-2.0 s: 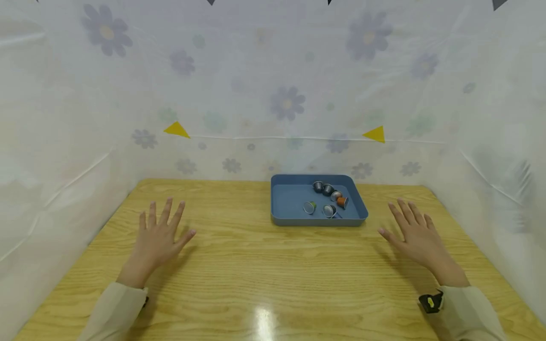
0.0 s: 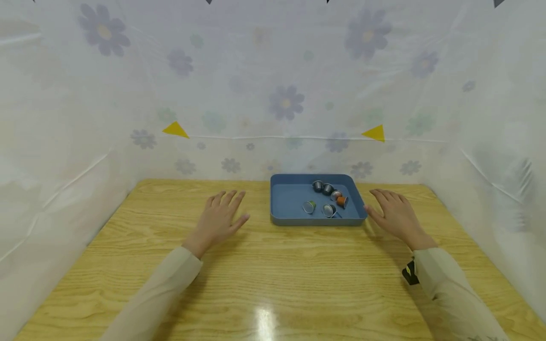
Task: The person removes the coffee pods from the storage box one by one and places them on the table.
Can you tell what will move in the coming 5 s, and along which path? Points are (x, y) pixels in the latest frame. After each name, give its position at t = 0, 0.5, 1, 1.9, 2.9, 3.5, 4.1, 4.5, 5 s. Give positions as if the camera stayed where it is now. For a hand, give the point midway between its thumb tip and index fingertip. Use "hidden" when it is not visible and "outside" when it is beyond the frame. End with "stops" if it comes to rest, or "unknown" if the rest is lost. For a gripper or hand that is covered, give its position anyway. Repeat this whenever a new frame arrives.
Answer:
blue plastic tray: (317, 200) (317, 200) (317, 200) (316, 199) (316, 201) (314, 203) (309, 205) (305, 208) (299, 212)
left hand: (249, 204) (262, 202) (273, 202) (277, 205) (275, 205) (273, 208) (268, 211) (263, 214) (256, 219)
right hand: (371, 201) (365, 199) (360, 200) (360, 202) (359, 204) (358, 207) (353, 210) (350, 213) (345, 216)

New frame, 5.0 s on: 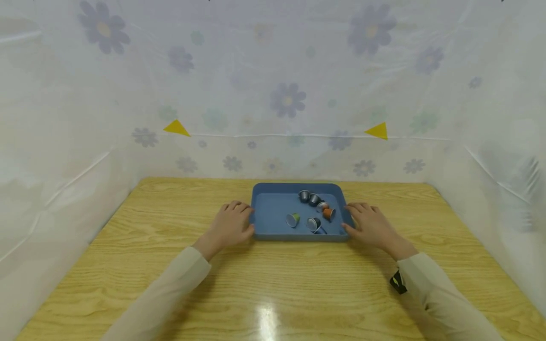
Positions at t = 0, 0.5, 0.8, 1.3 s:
blue plastic tray: (300, 212) (295, 215) (291, 218) (287, 220)
left hand: (256, 218) (251, 221) (247, 224) (242, 228)
right hand: (346, 216) (342, 221) (339, 224) (337, 227)

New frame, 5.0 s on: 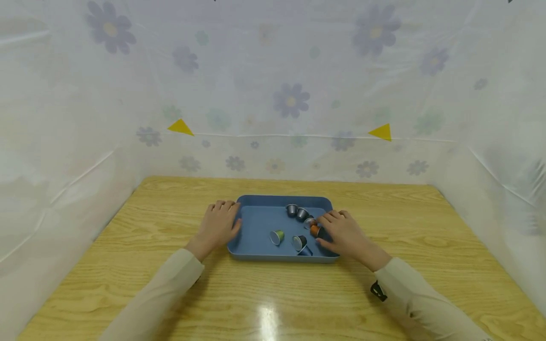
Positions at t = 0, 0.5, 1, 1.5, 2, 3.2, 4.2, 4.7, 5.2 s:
orange coffee pod: (315, 230) (315, 230) (315, 230) (316, 230) (320, 227) (339, 213) (351, 215) stops
right hand: (319, 232) (319, 232) (318, 232) (319, 232) (322, 229) (337, 214) (349, 216) stops

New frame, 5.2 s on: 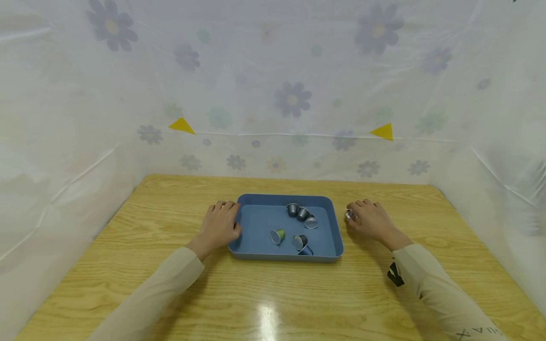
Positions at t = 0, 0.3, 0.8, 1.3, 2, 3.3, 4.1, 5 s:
right hand: (350, 215) (350, 215) (349, 210) (341, 209) (323, 215) (311, 222) stops

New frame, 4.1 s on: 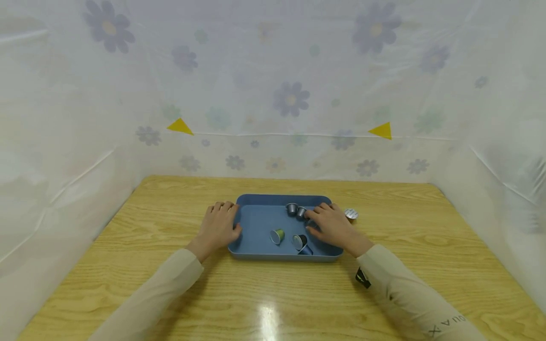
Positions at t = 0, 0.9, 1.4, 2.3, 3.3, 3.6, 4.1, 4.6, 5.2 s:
brown coffee pod with silver lid: (310, 223) (311, 222) (312, 222) (319, 219) (335, 210) (343, 208) (355, 208) (364, 209) (366, 213)
right hand: (308, 224) (312, 223) (311, 224) (317, 219) (331, 210) (338, 207) (351, 207) (361, 208) (364, 212)

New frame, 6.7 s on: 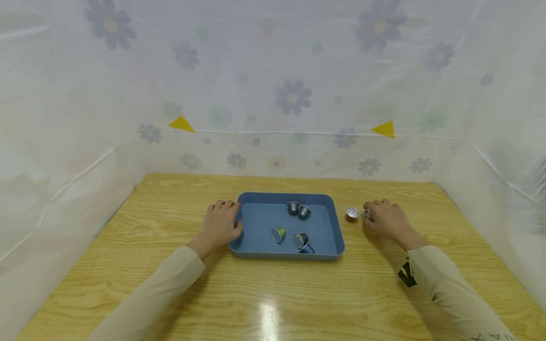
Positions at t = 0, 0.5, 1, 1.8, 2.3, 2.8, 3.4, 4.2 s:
right hand: (367, 215) (367, 211) (358, 209) (335, 212) (324, 212) (317, 214) (309, 210) (305, 211)

